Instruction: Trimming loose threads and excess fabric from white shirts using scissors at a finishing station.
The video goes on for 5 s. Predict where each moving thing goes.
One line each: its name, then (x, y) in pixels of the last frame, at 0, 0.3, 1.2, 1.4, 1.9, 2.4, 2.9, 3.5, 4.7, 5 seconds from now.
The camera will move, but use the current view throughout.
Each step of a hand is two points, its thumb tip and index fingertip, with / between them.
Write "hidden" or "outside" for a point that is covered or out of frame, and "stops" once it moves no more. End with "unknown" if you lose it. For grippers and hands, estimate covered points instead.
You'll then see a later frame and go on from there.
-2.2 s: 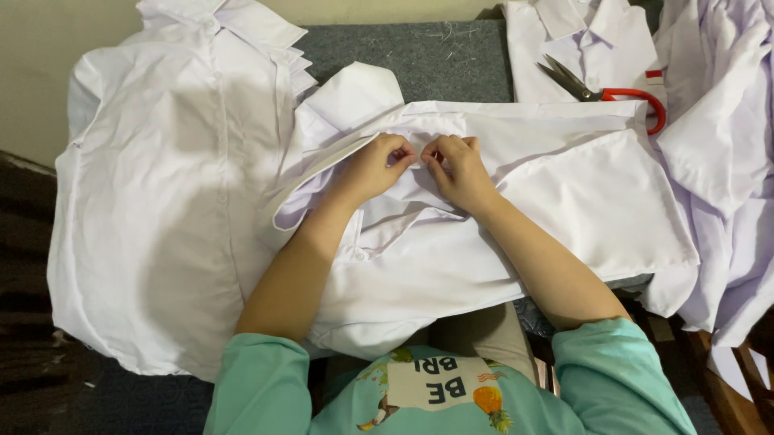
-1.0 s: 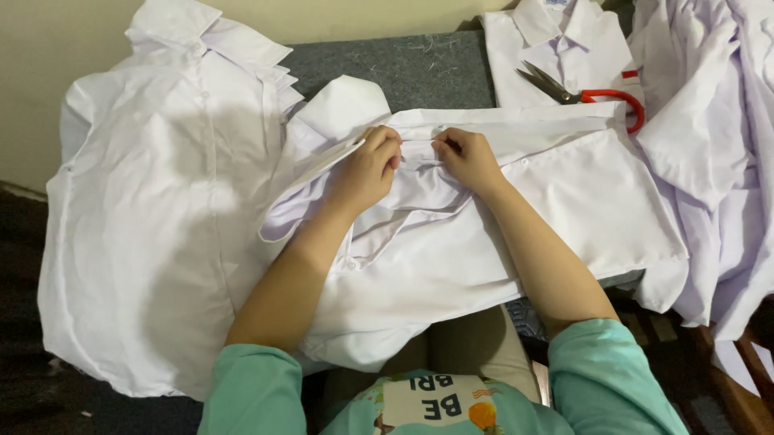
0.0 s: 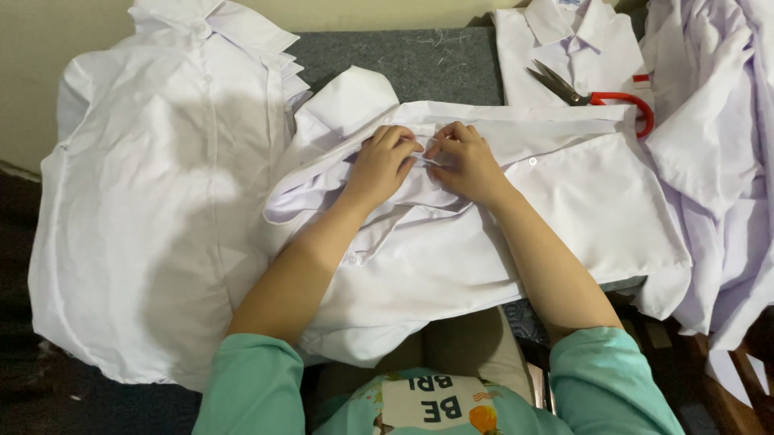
left hand: (412, 161)/(417, 153) (414, 154)/(415, 152) (412, 144)/(413, 144) (415, 147)/(416, 149) (394, 151)/(399, 136) (385, 150)/(387, 148) (380, 159)/(384, 152) (385, 171)/(386, 163) (384, 165)/(383, 166) (385, 163)/(381, 163)
right hand: (433, 171)/(433, 158) (437, 168)/(436, 168) (436, 151)/(436, 149) (437, 151)/(435, 149) (439, 150)/(438, 146) (423, 168)/(413, 157) (412, 185)/(412, 178) (416, 179)/(414, 175) (588, 157)/(593, 135) (569, 127)/(606, 118)

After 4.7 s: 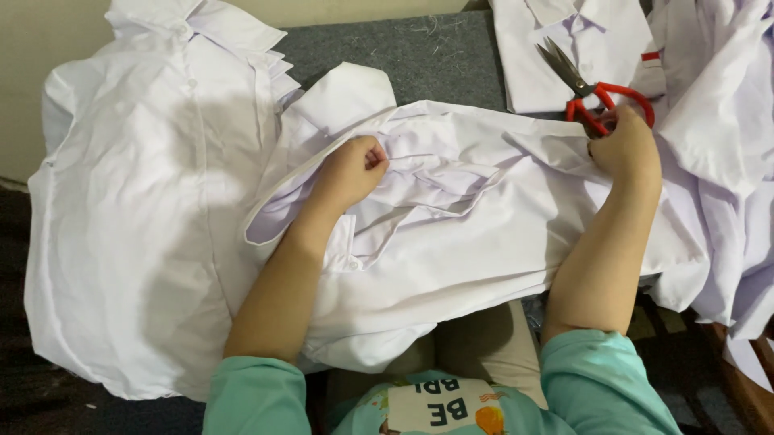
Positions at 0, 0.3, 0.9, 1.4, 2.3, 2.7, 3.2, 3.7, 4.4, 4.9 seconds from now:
red-handled scissors: (594, 95) (595, 96) (679, 74) (457, 211) (443, 219) (441, 220) (441, 219) (460, 202) (467, 206) (460, 221)
right hand: (598, 144)/(602, 120) (577, 113)/(617, 102) (695, 77)/(667, 70) (468, 190)/(446, 234) (450, 191)/(444, 246) (444, 192)/(444, 246) (442, 191)/(447, 244) (494, 176)/(453, 226) (522, 186)/(446, 234) (511, 188)/(444, 254)

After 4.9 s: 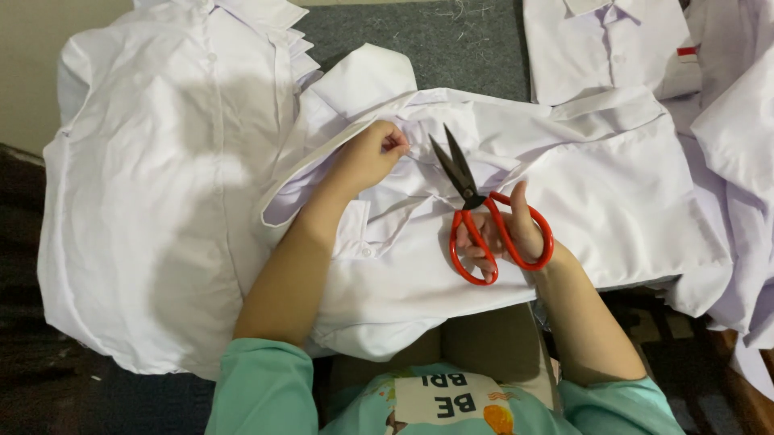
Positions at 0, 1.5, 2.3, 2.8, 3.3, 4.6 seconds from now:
red-handled scissors: (480, 210) (470, 216) (468, 216) (465, 219) (462, 212) (463, 209)
right hand: (532, 180)/(458, 244) (494, 180)/(462, 249) (485, 184)/(467, 246) (506, 186)/(453, 256) (496, 176)/(459, 246) (489, 174)/(465, 240)

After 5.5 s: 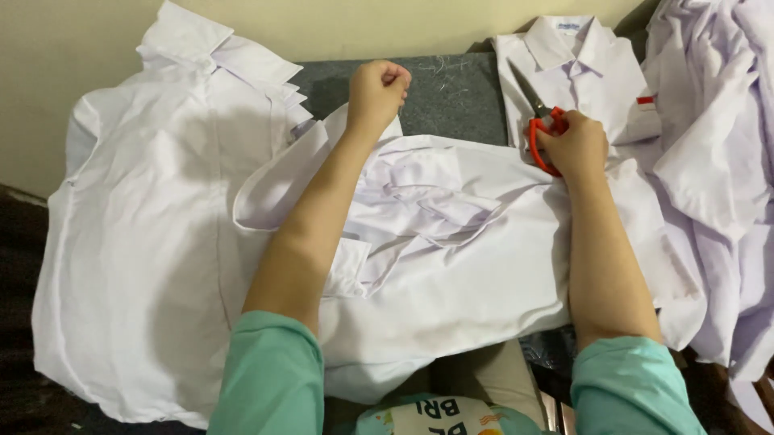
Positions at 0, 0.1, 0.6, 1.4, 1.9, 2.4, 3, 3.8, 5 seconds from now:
red-handled scissors: (547, 118) (548, 118) (572, 106) (578, 110) (585, 118) stops
white shirt with open front: (466, 256) (466, 256) (466, 256) (450, 249) (456, 254) (465, 252) (462, 253) (457, 251) (457, 244)
left hand: (401, 78)/(410, 87) (396, 61)/(403, 72) (381, 70)/(390, 56) (378, 127)/(346, 95) (406, 143)/(410, 132) (428, 193)/(422, 154) (428, 188)/(426, 154) (366, 150)/(356, 166) (346, 138)/(350, 129)
right hand: (535, 130)/(555, 128) (536, 130)/(555, 128) (559, 116)/(583, 111) (575, 114)/(601, 107) (492, 142)/(493, 141) (435, 179)/(432, 167) (454, 138)/(450, 140) (449, 136)/(473, 155) (383, 213)/(368, 194)

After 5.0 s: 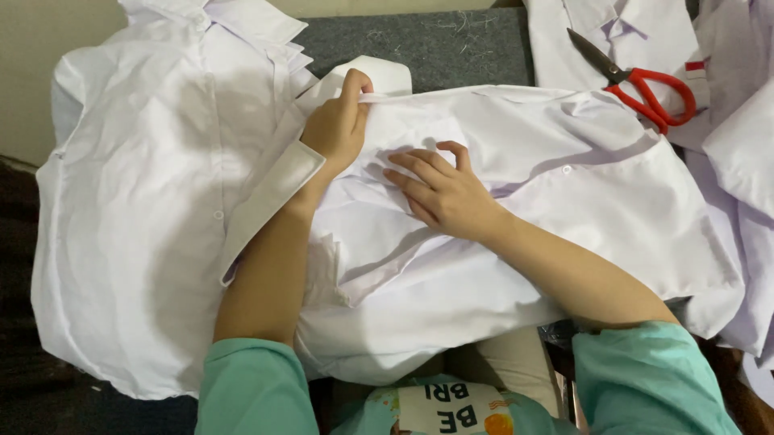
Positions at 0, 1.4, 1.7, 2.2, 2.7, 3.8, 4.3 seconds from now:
left hand: (361, 107)/(365, 96) (397, 125)/(397, 119) (396, 120)/(396, 114) (396, 125)/(396, 120) (379, 183)/(400, 135) (398, 175)/(422, 155) (396, 171)/(395, 167)
right hand: (402, 192)/(386, 171) (400, 192)/(402, 188) (407, 186)/(404, 185) (409, 189)/(410, 187) (409, 185)/(406, 181) (418, 179)/(414, 176) (431, 158)/(430, 148)

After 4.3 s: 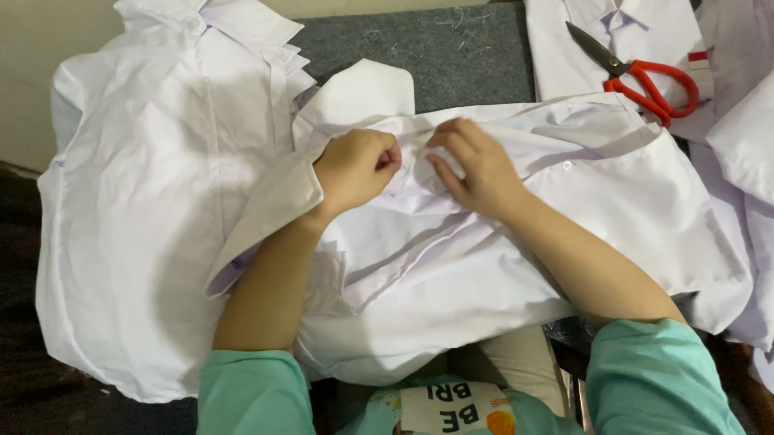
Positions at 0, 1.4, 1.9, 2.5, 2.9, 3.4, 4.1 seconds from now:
red-handled scissors: (628, 76) (611, 58) (460, 183) (479, 141) (482, 164) (471, 162) (465, 162)
left hand: (395, 170)/(394, 166) (376, 150)/(376, 147) (374, 151)/(373, 152) (374, 156)/(371, 154) (373, 152)/(370, 153) stops
right hand: (430, 156)/(429, 145) (618, 55)/(583, 79) (454, 176)/(465, 214) (468, 171)/(481, 157) (493, 192)/(508, 151) (474, 189)/(500, 154) (471, 184)/(496, 162)

